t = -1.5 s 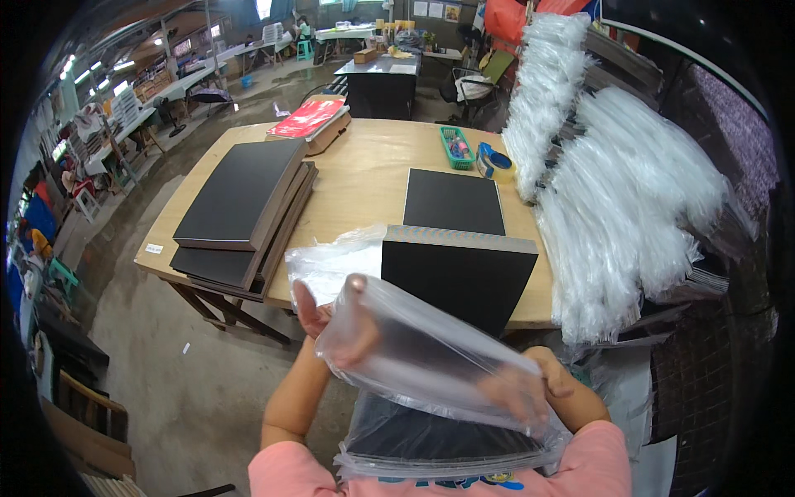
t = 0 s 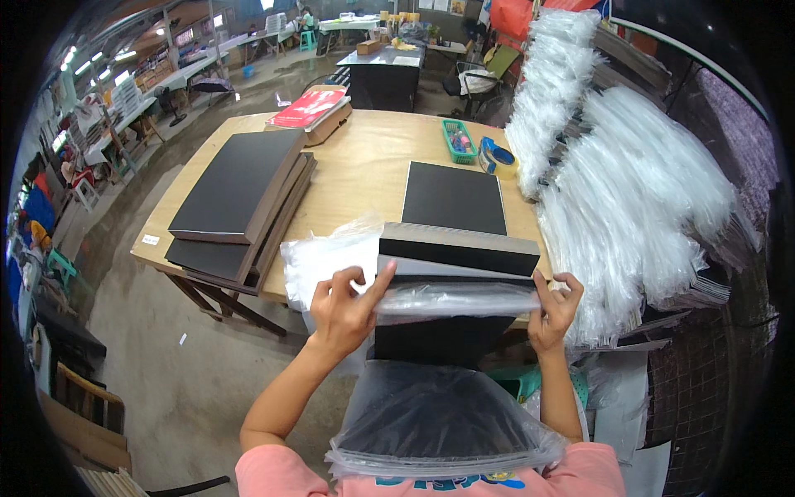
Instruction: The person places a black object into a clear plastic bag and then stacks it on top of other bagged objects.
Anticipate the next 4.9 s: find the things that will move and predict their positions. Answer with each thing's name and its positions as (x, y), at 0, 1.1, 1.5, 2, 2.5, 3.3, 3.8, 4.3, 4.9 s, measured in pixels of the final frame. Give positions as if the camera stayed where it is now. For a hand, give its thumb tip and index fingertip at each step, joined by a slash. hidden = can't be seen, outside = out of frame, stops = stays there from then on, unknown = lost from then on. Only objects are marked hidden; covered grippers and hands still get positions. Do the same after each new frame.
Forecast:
clear plastic bag: (457, 299) (439, 401) (444, 399) (438, 407) stops
black and white paper sheets: (447, 321) (440, 403) (444, 401) (439, 409) stops
clear plastic bag: hidden hidden hidden (338, 276) (337, 273) (338, 265) (306, 316) (461, 339) (449, 295)
left hand: (370, 294)/(393, 263) (364, 361)/(365, 367) (286, 279)/(282, 275) (313, 232)/(310, 232) (333, 223)/(319, 196) (332, 224)/(325, 220) (235, 291)/(282, 280) (375, 360)/(390, 372) (367, 286)/(378, 257)
right hand: (538, 297)/(538, 269) (491, 383)/(490, 386) (481, 373)/(482, 374) (503, 326)/(511, 320) (350, 221)/(345, 211) (352, 203)/(351, 199) (406, 355)/(398, 359) (552, 357)/(510, 360) (551, 271)/(543, 259)

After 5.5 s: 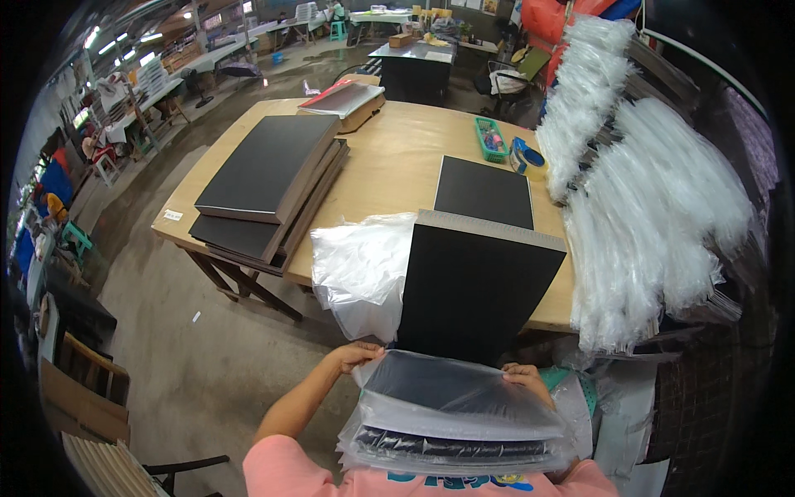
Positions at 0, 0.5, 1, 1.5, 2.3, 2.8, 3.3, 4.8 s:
clear plastic bag: hidden hidden (372, 271) (365, 263) (365, 257) (389, 238) (449, 324) (458, 368)
black and white paper sheets: (472, 292) (472, 292) (472, 292) (472, 292) (472, 292) (472, 292) (472, 292) (457, 367)
left hand: (382, 353)/(386, 355) (363, 298)/(365, 277) (371, 209)/(364, 201) (375, 198)/(364, 170) (368, 209)/(385, 220) (307, 248)/(329, 234) (388, 334)/(432, 350) (390, 348)/(390, 355)
right hand: (506, 378)/(504, 380) (499, 368)/(505, 368) (394, 211)/(391, 195) (385, 184)/(385, 180) (381, 188)/(378, 184) (496, 241)/(475, 236) (563, 366)/(535, 378) (515, 375)/(513, 376)

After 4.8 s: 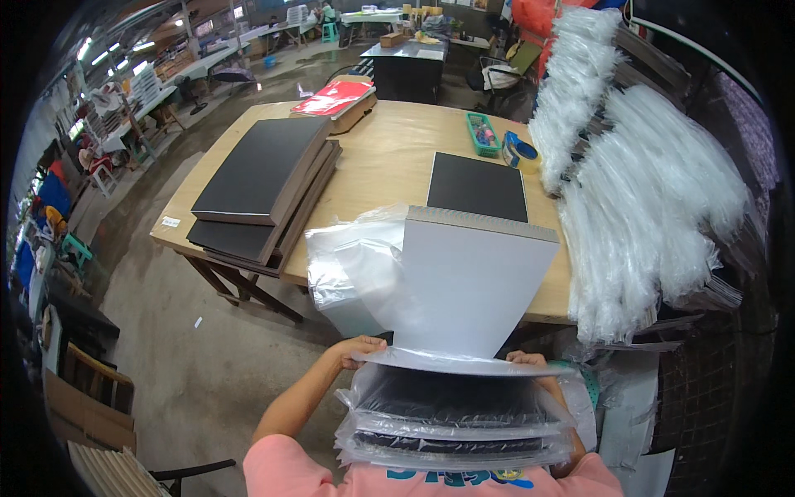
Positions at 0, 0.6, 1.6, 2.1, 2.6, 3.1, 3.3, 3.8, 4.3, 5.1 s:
clear plastic bag: (453, 363) (453, 379) (466, 370) (466, 370) (466, 370) (466, 370) (466, 370) (466, 370) hidden hidden
black and white paper sheets: (453, 362) (454, 380) (466, 371) (466, 371) (466, 371) (466, 371) (466, 371) (466, 371) hidden hidden
clear plastic bag: hidden (360, 273) (358, 256) (333, 288) (495, 339) (471, 307) (474, 265) (466, 334) (463, 380) (462, 374)
black and white paper sheets: (470, 286) (470, 286) (470, 286) (470, 286) (470, 286) (470, 286) (472, 290) (465, 333) (462, 380) (462, 374)
left hand: (386, 345)/(387, 353) (315, 247)/(306, 236) (360, 189)/(352, 184) (257, 251)/(282, 232) (398, 348)/(422, 331) (391, 289)/(411, 270) (399, 257)/(416, 215) (378, 307)/(387, 314) (362, 335)/(355, 328) (359, 208)/(350, 200)
right hand: (513, 368)/(512, 370) (503, 357)/(511, 354) (375, 177)/(373, 174) (447, 312)/(422, 312) (561, 365)/(531, 366) (576, 327)/(564, 317) (559, 272)/(557, 257) (536, 338)/(533, 343) (510, 369)/(510, 370) (389, 215)/(382, 187)

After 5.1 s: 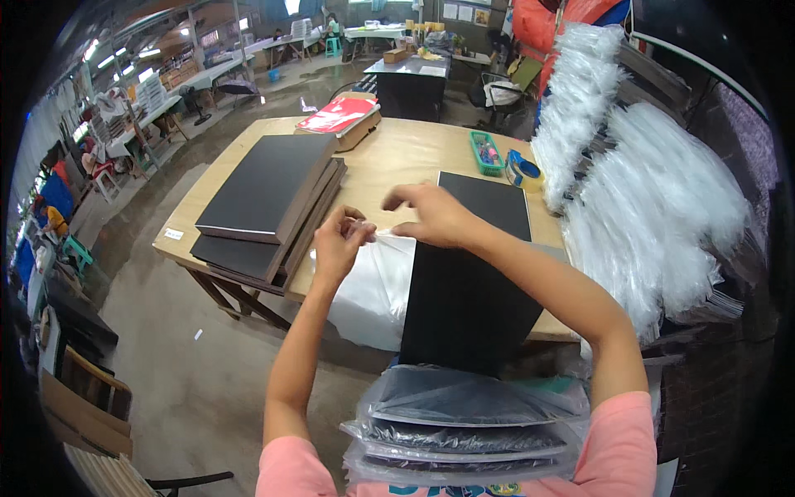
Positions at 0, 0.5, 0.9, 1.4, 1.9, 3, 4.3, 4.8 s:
clear plastic bag: (370, 286) (369, 272) (368, 274) (361, 359) (506, 350) (467, 340) (458, 402) (462, 410)
black and white paper sheets: (466, 311) (466, 311) (466, 311) (466, 311) (466, 311) (466, 311) (457, 402) (462, 408)
left hand: (370, 229)/(361, 220) (355, 232)/(342, 210) (355, 234)/(355, 230) (299, 329)/(327, 353) (358, 289)/(398, 309) (358, 235)/(391, 288) (391, 362)/(391, 368) (321, 298)/(308, 289)
right hand: (401, 237)/(394, 209) (377, 211)/(377, 205) (378, 220)/(374, 215) (491, 410)/(473, 405) (557, 342)/(537, 346) (563, 352)/(501, 399) (506, 392)/(504, 393) (516, 383)/(514, 377)

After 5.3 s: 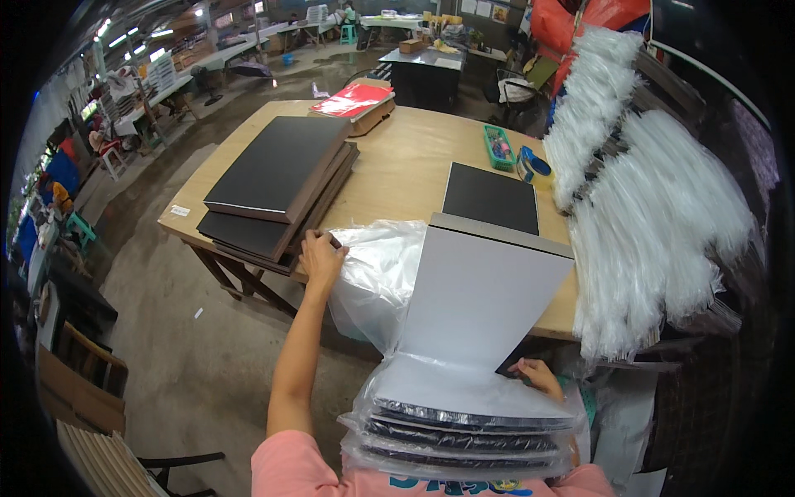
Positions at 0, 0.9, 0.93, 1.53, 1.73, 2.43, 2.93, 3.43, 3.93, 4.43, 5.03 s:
clear plastic bag: (373, 276) (375, 275) (373, 273) (371, 282) (346, 335) (446, 329) (504, 292) (471, 361) (467, 387) (477, 386) (477, 386)
black and white paper sheets: (478, 296) (478, 296) (478, 296) (478, 296) (478, 296) (478, 296) (494, 314) (472, 359) (467, 387) (477, 386) (477, 386)
clear plastic bag: hidden hidden hidden hidden hidden hidden hidden hidden hidden (384, 261) (362, 278)
left hand: (345, 250)/(333, 244) (367, 213)/(363, 201) (372, 210)/(367, 199) (380, 264)/(385, 281) (282, 308)/(320, 319) (350, 315)/(372, 298) (429, 272)/(428, 261) (391, 330)/(392, 336) (348, 269)/(342, 259) (383, 202)/(372, 203) (355, 265)/(357, 268)
right hand: (513, 370)/(514, 371) (439, 234)/(437, 212) (425, 226)/(422, 205) (375, 228)/(376, 228) (419, 350)/(405, 353) (564, 356)/(545, 370) (585, 288)/(582, 286) (525, 373)/(521, 375) (505, 377)/(510, 379) (418, 219)/(413, 195) (376, 258)/(376, 263)

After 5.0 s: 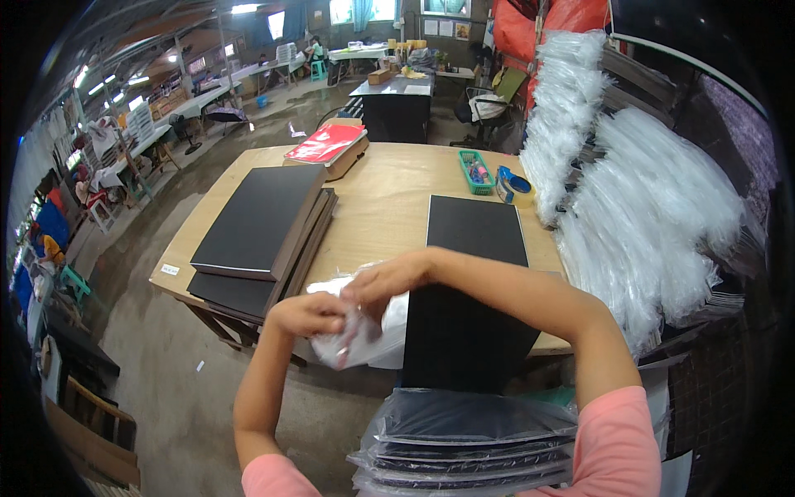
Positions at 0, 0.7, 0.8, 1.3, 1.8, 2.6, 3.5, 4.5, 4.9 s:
clear plastic bag: (352, 333) (485, 368) (454, 382) (508, 377) (461, 361) (492, 350) (489, 358) (478, 409) (481, 416)
black and white paper sheets: (466, 335) (466, 335) (466, 335) (466, 335) (466, 335) (486, 366) (483, 371) (478, 410) (481, 417)
left hand: (343, 323)/(346, 324) (387, 377)/(409, 380) (382, 358)/(403, 371) (425, 391)/(455, 367) (377, 289)/(408, 312) (415, 343)/(411, 346) (403, 337)/(433, 316) (410, 381)/(411, 390) (315, 347)/(310, 341)
right hand: (363, 312)/(363, 315) (532, 342)/(508, 346) (528, 366)/(504, 366) (563, 395)/(530, 387) (561, 417)/(538, 408) (572, 327)/(570, 326) (564, 345)/(568, 322) (515, 398)/(511, 397) (506, 396)/(508, 394)

